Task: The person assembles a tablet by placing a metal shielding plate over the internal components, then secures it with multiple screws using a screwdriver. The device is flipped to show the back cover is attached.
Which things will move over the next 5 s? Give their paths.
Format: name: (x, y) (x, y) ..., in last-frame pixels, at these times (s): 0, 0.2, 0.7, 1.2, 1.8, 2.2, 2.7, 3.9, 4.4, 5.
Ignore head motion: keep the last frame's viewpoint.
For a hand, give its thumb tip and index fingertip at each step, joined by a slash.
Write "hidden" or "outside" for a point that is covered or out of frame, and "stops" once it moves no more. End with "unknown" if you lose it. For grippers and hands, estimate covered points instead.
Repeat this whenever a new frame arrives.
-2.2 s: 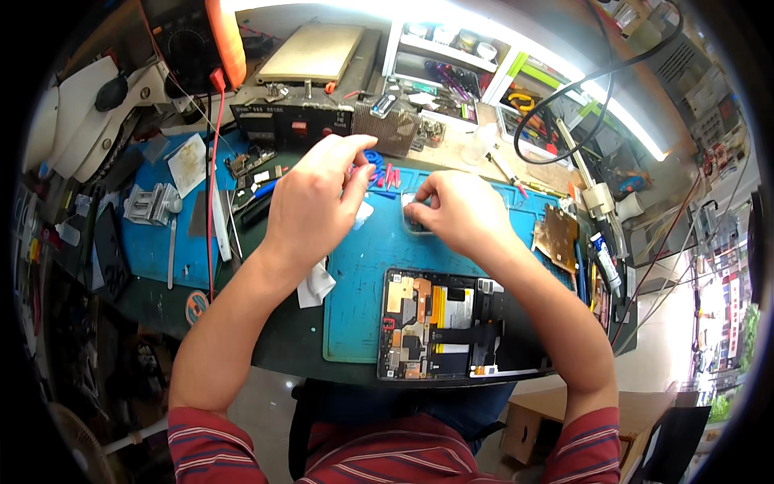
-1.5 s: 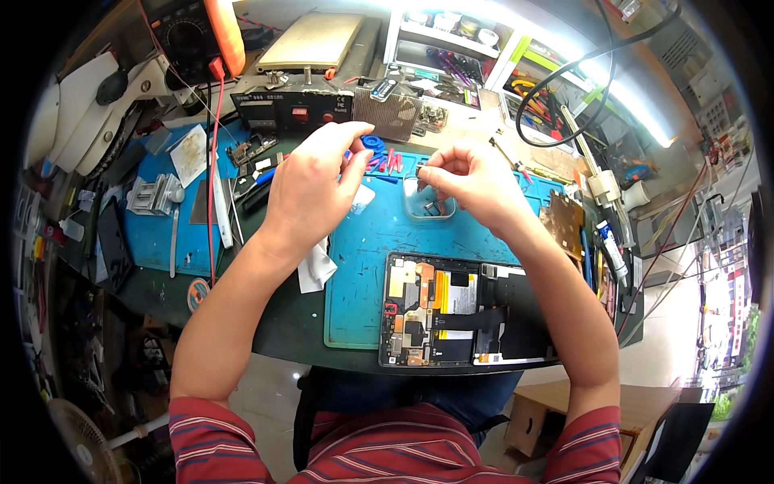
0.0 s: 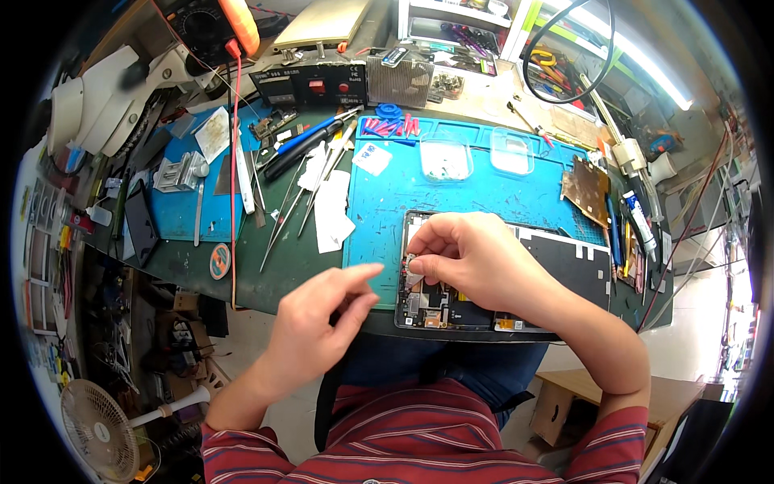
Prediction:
small silver metal bracket: (411, 265) (409, 265) (407, 268) (408, 280) (411, 280) (409, 280) (412, 282) (412, 281) (413, 278) (413, 272)
left hand: (372, 300)/(378, 266) (376, 307)/(384, 284) (379, 312)/(385, 288) (398, 334)/(402, 302) (400, 331)/(402, 298) (399, 332)/(404, 298) (400, 333)/(405, 298) (402, 334)/(409, 288) (389, 331)/(403, 284) (394, 328)/(390, 277)
right hand: (416, 265)/(416, 258) (413, 267)/(413, 262) (412, 269)/(414, 263) (410, 269)/(415, 263) (420, 268)/(419, 257) (423, 270)/(424, 265) (424, 268)/(435, 271) (426, 256)/(435, 248) (566, 265)/(561, 234) (618, 237)/(621, 240)

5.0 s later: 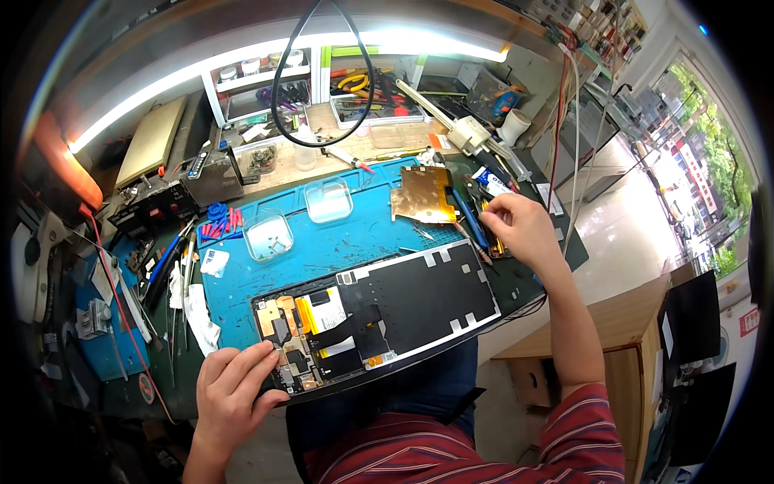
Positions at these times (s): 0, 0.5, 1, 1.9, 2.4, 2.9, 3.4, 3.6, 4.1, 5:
copper-colored precision screwdriver: hidden (469, 218) (505, 184) (291, 210) (276, 218) (285, 206) (290, 207) (288, 207) (268, 235) (264, 322)
left hand: (293, 397)/(269, 356) (294, 395)/(272, 356) (291, 393)/(272, 356) (236, 249)/(235, 236) (262, 255)/(256, 250) (267, 242)/(264, 233) (277, 251)/(270, 245) (268, 251)/(264, 248) (249, 281)/(247, 279) (309, 400)/(279, 350)
right hand: (482, 218)/(489, 218) (470, 218)/(479, 218) (506, 166)/(495, 152) (307, 193)/(300, 170) (291, 201)/(282, 172) (302, 185)/(293, 157) (299, 190)/(291, 162) (302, 177)/(306, 150) (274, 222)/(277, 183) (274, 322)/(231, 293)

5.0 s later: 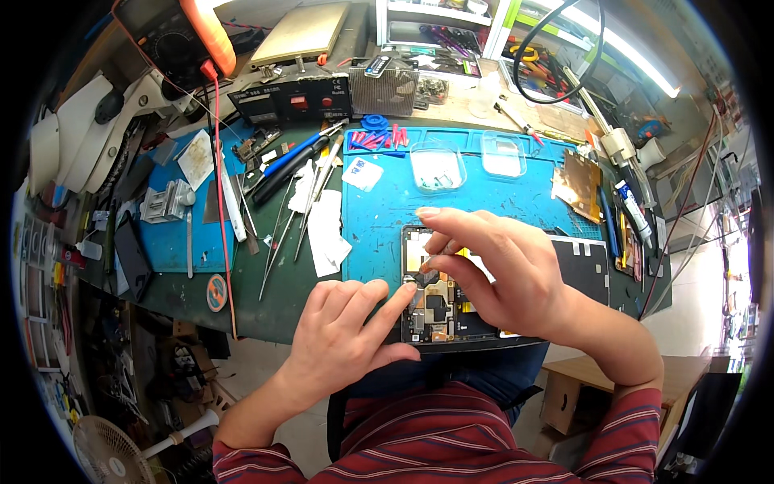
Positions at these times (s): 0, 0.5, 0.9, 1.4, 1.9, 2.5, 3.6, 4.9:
copper-colored precision screwdriver: (439, 255) (419, 266) (405, 265) (407, 256) (449, 198) (482, 150) (482, 138) (435, 278)
left hand: (413, 352)/(409, 289) (413, 352)/(408, 289) (413, 351)/(408, 289) (413, 349)/(409, 288) (413, 349)/(408, 288) (413, 351)/(410, 294) (430, 169)/(426, 161) (387, 312)/(412, 293)
right hand: (439, 259)/(421, 211) (424, 275)/(397, 232) (418, 270)/(384, 213) (425, 266)/(375, 215) (420, 263)/(374, 200) (488, 147)/(486, 118) (493, 134)/(498, 99) (438, 290)/(417, 233)

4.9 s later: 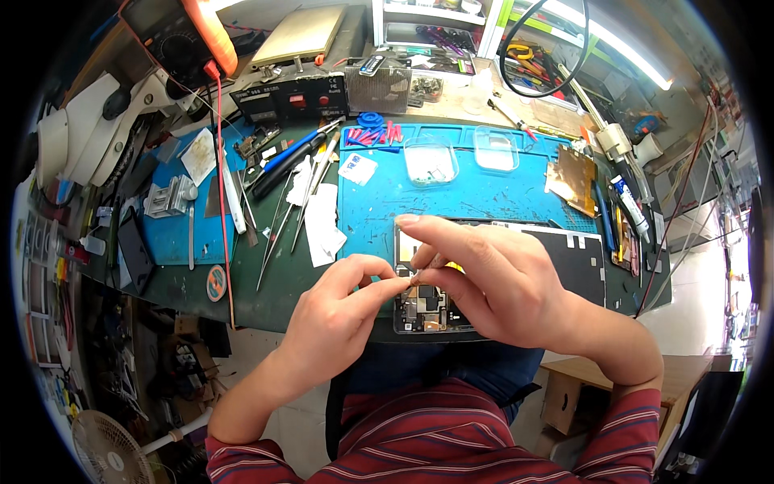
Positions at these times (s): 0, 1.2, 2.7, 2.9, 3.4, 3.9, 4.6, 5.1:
copper-colored precision screwdriver: (423, 264) hidden hidden hidden (500, 214) (616, 214) (582, 251) (537, 292)
copper foil shielding plate: (572, 180) (572, 180) (572, 180) (572, 180) (572, 180) (572, 180) (589, 175) (460, 272)
left hand: (381, 303)/(405, 283) (385, 296)/(400, 281) (377, 300)/(391, 287) (378, 300)/(393, 288) (385, 319)/(398, 292) (393, 334)/(389, 300) (398, 332)/(400, 301) (414, 341)/(409, 290)
right hand: (428, 277)/(404, 218) (410, 309)/(371, 249) (421, 301)/(371, 246) (421, 301)/(369, 246) (502, 234)/(485, 161) (613, 203)/(618, 208) (610, 203)/(610, 212) (497, 305)/(511, 300)

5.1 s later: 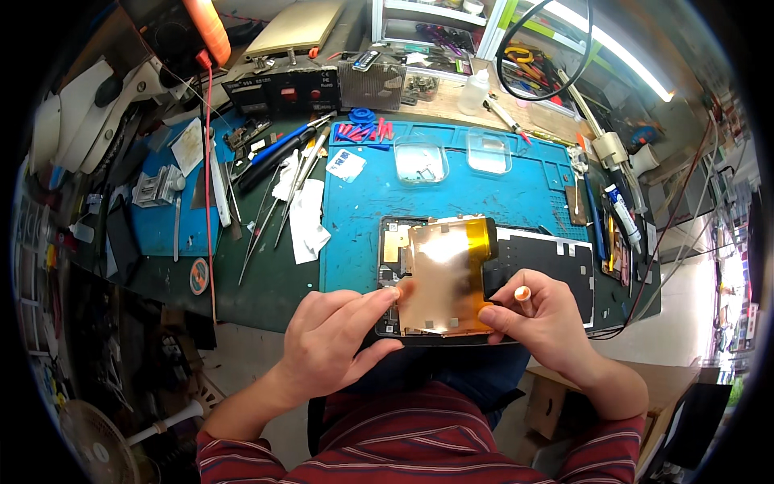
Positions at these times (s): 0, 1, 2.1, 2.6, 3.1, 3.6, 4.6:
copper-colored precision screwdriver: (524, 300) (502, 311) (507, 312) (505, 312) (504, 312) (611, 242) (452, 158)
copper foil shielding plate: (445, 276) (441, 279) (445, 280) (447, 280) (449, 280) (561, 211) (581, 192)
left hand: (395, 343)/(391, 292) (388, 343)/(398, 280) (393, 341)/(389, 274) (390, 341)/(406, 298) (389, 340)/(404, 302) (388, 347)/(408, 327) (377, 341)/(406, 331)
right hand: (482, 311)/(496, 307) (470, 316)/(496, 311) (476, 315)/(502, 313) (474, 316)/(503, 314) (475, 316)/(498, 313) (588, 238)/(583, 246) (451, 170)/(464, 164)

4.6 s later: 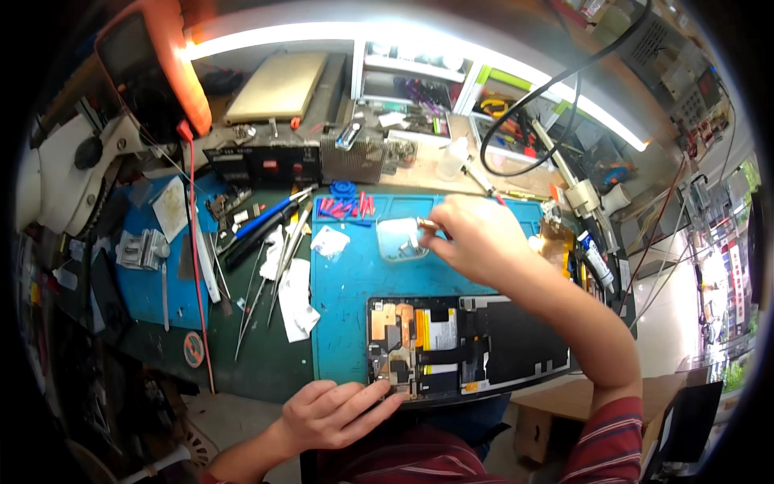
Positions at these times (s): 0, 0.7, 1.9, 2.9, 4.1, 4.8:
copper-colored precision screwdriver: (431, 226) (408, 208) (402, 216) (445, 214) (424, 369) (442, 392)
tiny metal connector cover: hidden hidden hidden (411, 231) (402, 387) (404, 388)
left hand: (369, 402)/(395, 392) (369, 393)/(384, 387) (371, 219)/(378, 209) (409, 242)/(409, 225) (383, 407)/(395, 392) (405, 406)/(386, 378)
right hand: (429, 239)/(442, 232) (418, 228)/(428, 223) (421, 237)/(424, 226) (421, 231)/(416, 224) (415, 382)/(419, 372) (420, 404)/(414, 372)

